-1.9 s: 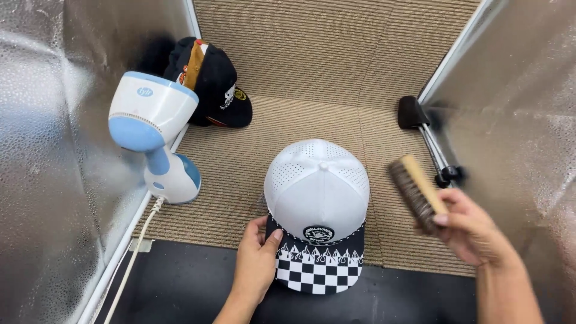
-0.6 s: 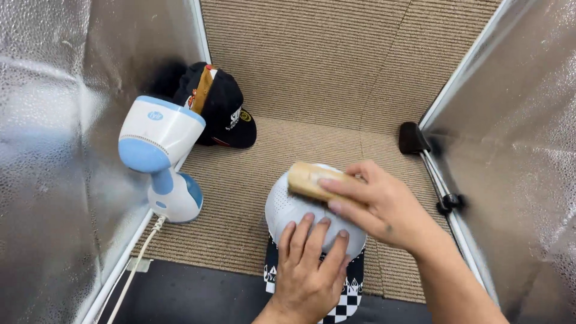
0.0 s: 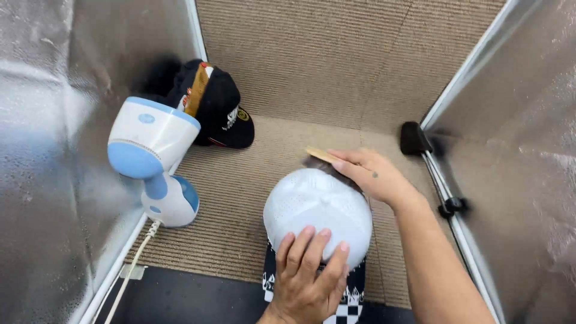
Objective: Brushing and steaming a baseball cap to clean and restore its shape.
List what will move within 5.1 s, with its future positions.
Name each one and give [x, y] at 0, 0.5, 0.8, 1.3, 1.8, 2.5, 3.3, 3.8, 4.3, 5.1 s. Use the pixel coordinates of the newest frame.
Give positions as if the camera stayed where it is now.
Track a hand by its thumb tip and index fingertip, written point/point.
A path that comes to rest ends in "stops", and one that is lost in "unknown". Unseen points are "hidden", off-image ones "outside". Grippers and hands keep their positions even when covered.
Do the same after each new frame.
white baseball cap with checkered brim: [317, 232] [320, 235] [319, 241] [320, 244] [320, 243] [312, 262] [314, 250] [314, 250] [315, 253] [316, 257]
wooden bristle brush: [333, 167] [324, 178] [345, 164] [376, 201] [368, 195] [353, 185] [264, 191] [259, 204] [259, 211] [299, 180]
left hand: [345, 270]/[346, 247] [348, 270]/[349, 248] [347, 267]/[348, 246] [347, 271]/[350, 247] [349, 271]/[351, 248] [359, 211]/[358, 166] [266, 180]/[264, 184] [261, 199]/[254, 212] [256, 215]/[249, 195] [312, 200]/[303, 176]
right hand: [335, 164]/[328, 154] [331, 188]/[322, 172] [346, 161]/[342, 151] [353, 190]/[353, 198] [352, 185]/[349, 195] [312, 255]/[319, 238] [313, 257]/[316, 232] [313, 256]/[315, 233] [310, 254]/[321, 223] [311, 253]/[322, 226]

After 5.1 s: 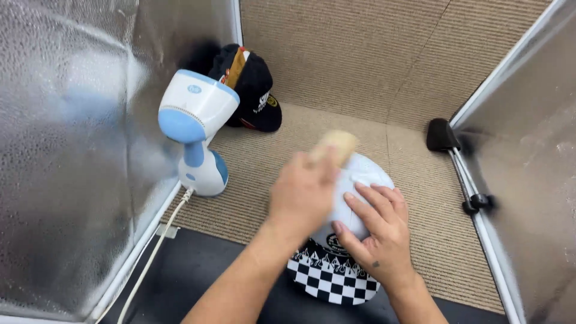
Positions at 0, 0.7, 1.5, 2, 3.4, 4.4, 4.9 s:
wooden bristle brush: [328, 155] [343, 147] [280, 198] [319, 138] [294, 163] [341, 171] [341, 155]
left hand: [339, 175]/[332, 151] [345, 169]/[347, 148] [280, 202]/[272, 195] [329, 149]/[319, 146] [292, 164]/[283, 159] [368, 247]/[358, 219] [362, 243]/[358, 220]
right hand: [335, 223]/[347, 198] [337, 224]/[347, 197] [334, 225]/[346, 197] [335, 224]/[346, 198] [335, 223]/[346, 196] [349, 191]/[341, 164] [344, 162]/[343, 145]

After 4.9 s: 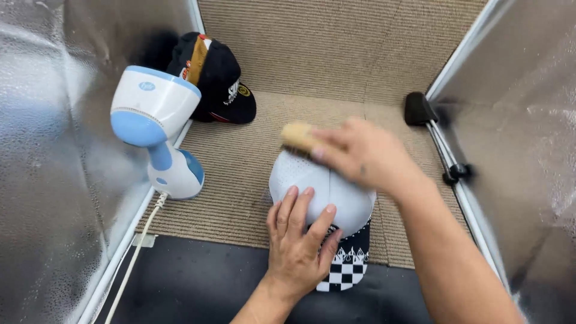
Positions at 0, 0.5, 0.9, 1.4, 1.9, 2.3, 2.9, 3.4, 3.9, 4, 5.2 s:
wooden bristle brush: [311, 143] [301, 146] [361, 136] [380, 205] [378, 150] [382, 173] [299, 250] [306, 260] [375, 252] [323, 291] [372, 266]
left hand: [340, 231]/[333, 209] [339, 233]/[331, 210] [339, 233]/[330, 211] [289, 252]/[254, 229] [289, 258]/[276, 243] [288, 258]/[278, 242] [282, 260]/[287, 259] [283, 268]/[288, 266] [282, 270]/[287, 267] [284, 271]/[290, 267] [284, 281]/[287, 278]
right hand: [313, 150]/[313, 132] [301, 145]/[300, 138] [370, 131]/[364, 125] [384, 198]/[376, 198] [383, 164]/[391, 145] [389, 184]/[395, 165] [299, 274]/[299, 247] [313, 286]/[311, 253] [385, 286]/[390, 258] [331, 316]/[327, 273] [379, 295]/[378, 257]

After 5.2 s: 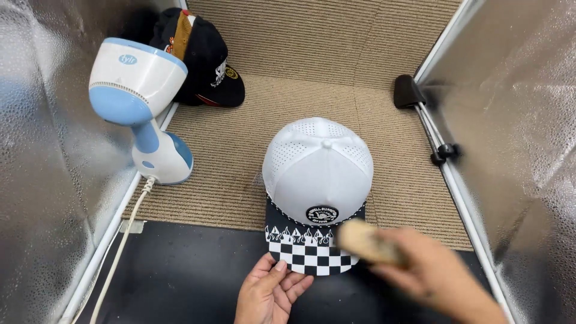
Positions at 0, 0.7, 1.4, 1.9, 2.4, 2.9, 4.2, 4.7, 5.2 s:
wooden bristle brush: [371, 245] [358, 242] [346, 243] [294, 230] [334, 240] [368, 145] [428, 202] [437, 210] [440, 192]
left hand: [283, 262]/[286, 258] [285, 257]/[289, 252] [288, 258]/[287, 258] [284, 258]/[275, 260] [286, 257]/[280, 258] [284, 260]/[276, 262] [287, 256]/[282, 260] [263, 215]/[243, 198] [293, 161]/[271, 167]
right hand: [379, 273]/[377, 236] [373, 264]/[369, 232] [361, 270]/[361, 241] [307, 243]/[290, 227] [338, 258]/[341, 237] [374, 154]/[378, 138] [438, 192]/[426, 208] [427, 182]/[421, 191] [366, 162]/[365, 162]

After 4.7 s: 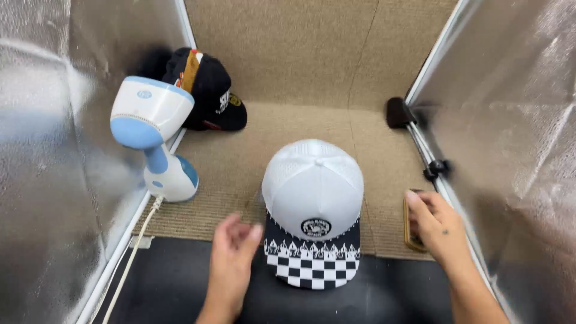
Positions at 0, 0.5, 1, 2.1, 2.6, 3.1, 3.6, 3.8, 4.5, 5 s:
white baseball cap with checkered brim: [313, 212] [315, 212] [315, 207] [316, 188] [313, 140] [325, 217] [313, 235] [313, 237] [312, 258] [314, 256]
wooden bristle brush: [416, 221] [408, 203] stops
left hand: [257, 230]/[239, 216] [283, 180]/[266, 186] [286, 180]/[267, 178] [281, 151]/[267, 154] [285, 114]/[270, 130] [287, 168]/[259, 144] [312, 195]/[307, 176] [309, 197]/[307, 187] [317, 200]/[317, 199] [303, 201]/[303, 200]
right hand: [409, 195]/[406, 204] [351, 179]/[354, 179] [347, 181]/[356, 168] [347, 151]/[352, 151] [343, 114]/[349, 117] [375, 176]/[368, 178] [360, 199]/[352, 200] [362, 200]/[354, 203] [318, 220]/[315, 187] [351, 243]/[331, 230]

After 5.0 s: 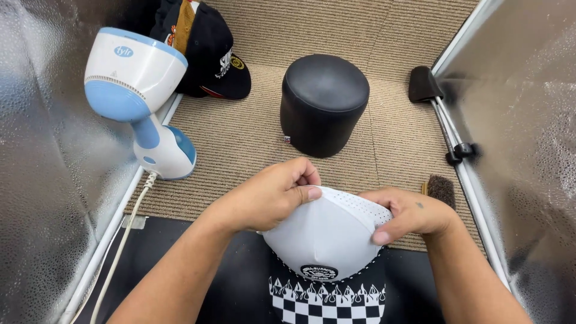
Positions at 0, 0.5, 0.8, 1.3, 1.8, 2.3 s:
white baseball cap with checkered brim: [326, 254] [332, 259] [334, 257] [337, 261] [330, 253] [334, 262]
left hand: [316, 190]/[315, 189] [315, 199]/[314, 179] [287, 208]/[288, 207] [278, 227]/[282, 225] [269, 218]/[271, 209] [266, 229]/[274, 227]
right hand: [370, 242]/[345, 223] [375, 218]/[361, 209] [370, 211]/[360, 204] [361, 198]/[350, 193] [369, 191]/[362, 183] [387, 234]/[363, 223]

